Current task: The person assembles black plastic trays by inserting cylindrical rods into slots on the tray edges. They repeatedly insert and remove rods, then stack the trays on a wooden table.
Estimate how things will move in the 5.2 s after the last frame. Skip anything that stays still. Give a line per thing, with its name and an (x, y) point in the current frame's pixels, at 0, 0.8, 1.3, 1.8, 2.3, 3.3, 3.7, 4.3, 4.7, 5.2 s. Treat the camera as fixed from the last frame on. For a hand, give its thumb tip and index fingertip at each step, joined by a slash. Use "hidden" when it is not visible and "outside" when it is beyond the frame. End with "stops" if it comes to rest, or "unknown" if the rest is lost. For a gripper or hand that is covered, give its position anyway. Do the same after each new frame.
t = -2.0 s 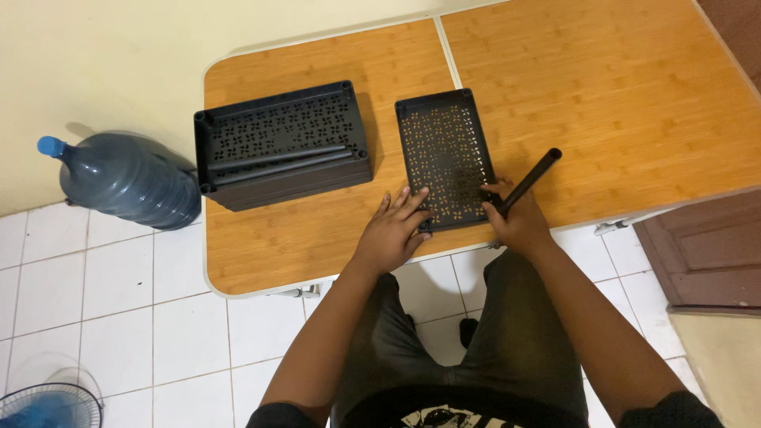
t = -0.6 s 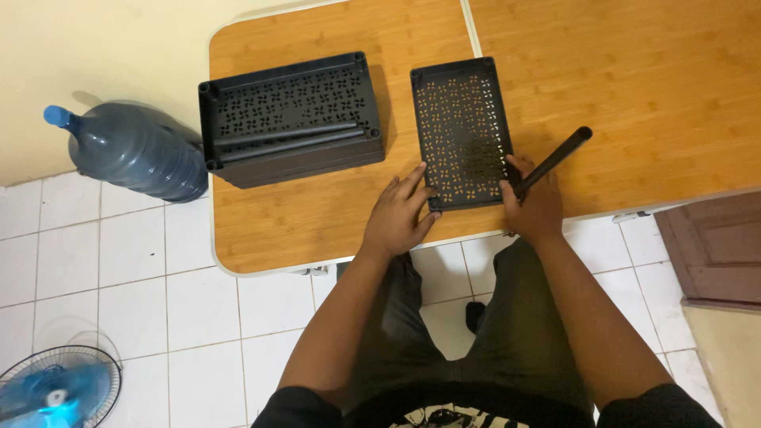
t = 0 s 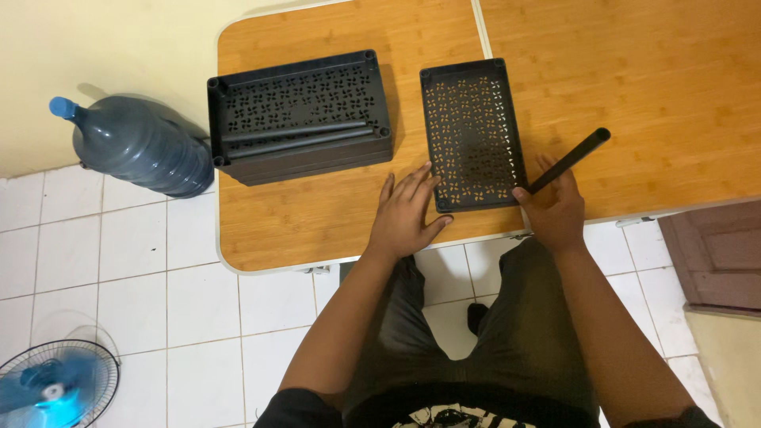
black cylindrical rod: (295, 131) (295, 131) (295, 131) (295, 131) (295, 131) (298, 145) (294, 138) (298, 121) (313, 126) (377, 107)
left hand: (449, 220)/(436, 177) (455, 214)/(419, 162) (439, 219)/(395, 168) (395, 218)/(349, 171) (319, 184)/(279, 152) (246, 152)/(246, 148) (236, 142)/(234, 137) (234, 107)/(236, 101) (269, 102)/(267, 89) (400, 141)/(398, 123)
right hand: (517, 190)/(545, 157) (528, 210)/(576, 167) (528, 237)/(567, 202) (470, 234)/(493, 190) (397, 212)/(410, 164) (348, 148)/(343, 132) (342, 144)/(342, 133) (378, 128)/(364, 124) (376, 168)/(366, 144) (407, 184)/(402, 162)

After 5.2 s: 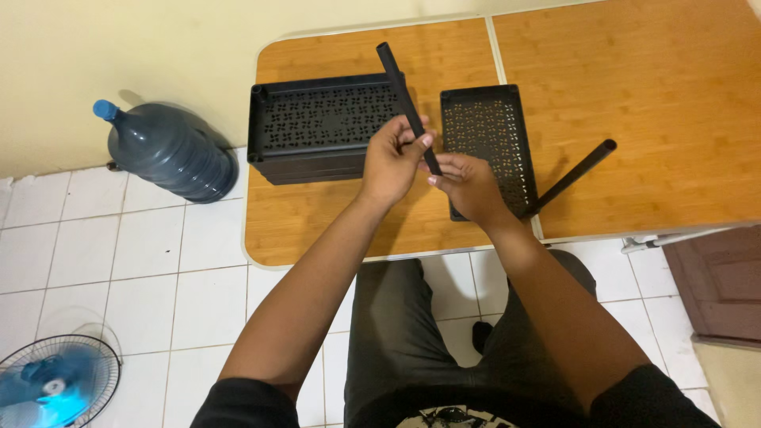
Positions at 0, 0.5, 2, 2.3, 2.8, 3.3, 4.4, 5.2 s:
black cylindrical rod: (409, 109) (458, 152) (465, 161) (461, 164) (458, 180) (462, 175) stops
left hand: (429, 138)/(428, 124) (466, 181)/(467, 169) (469, 190)/(464, 180) (467, 190)/(464, 180) (475, 179)/(470, 190) (488, 182)/(461, 197) (485, 172)/(484, 177) (486, 184)/(462, 189)
right hand: (431, 180)/(427, 161) (453, 215)/(464, 193) (454, 211)/(458, 195) (454, 208)/(458, 202) (457, 209)/(457, 202) (459, 212)/(460, 207) (460, 210)/(460, 199) (456, 211)/(464, 202)

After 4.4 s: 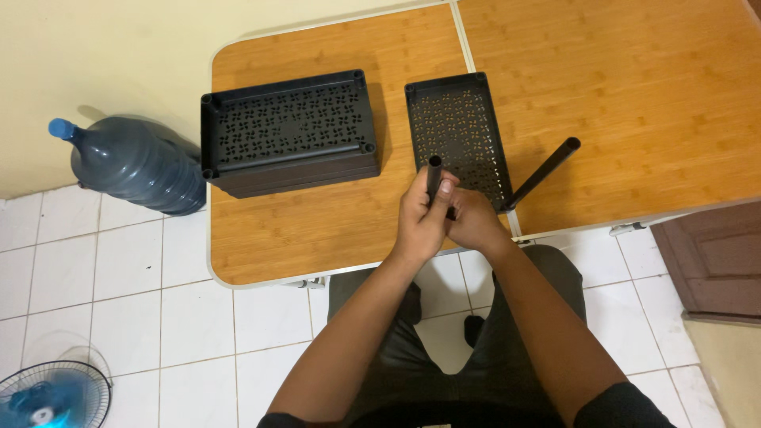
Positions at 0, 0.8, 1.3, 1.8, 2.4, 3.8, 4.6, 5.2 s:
left hand: (450, 181)/(451, 185) (456, 189)/(430, 198) (457, 190)/(432, 195) (455, 196)/(429, 191) (461, 186)/(434, 193) (462, 182)/(435, 200) (464, 172)/(443, 201) (469, 178)/(444, 193)

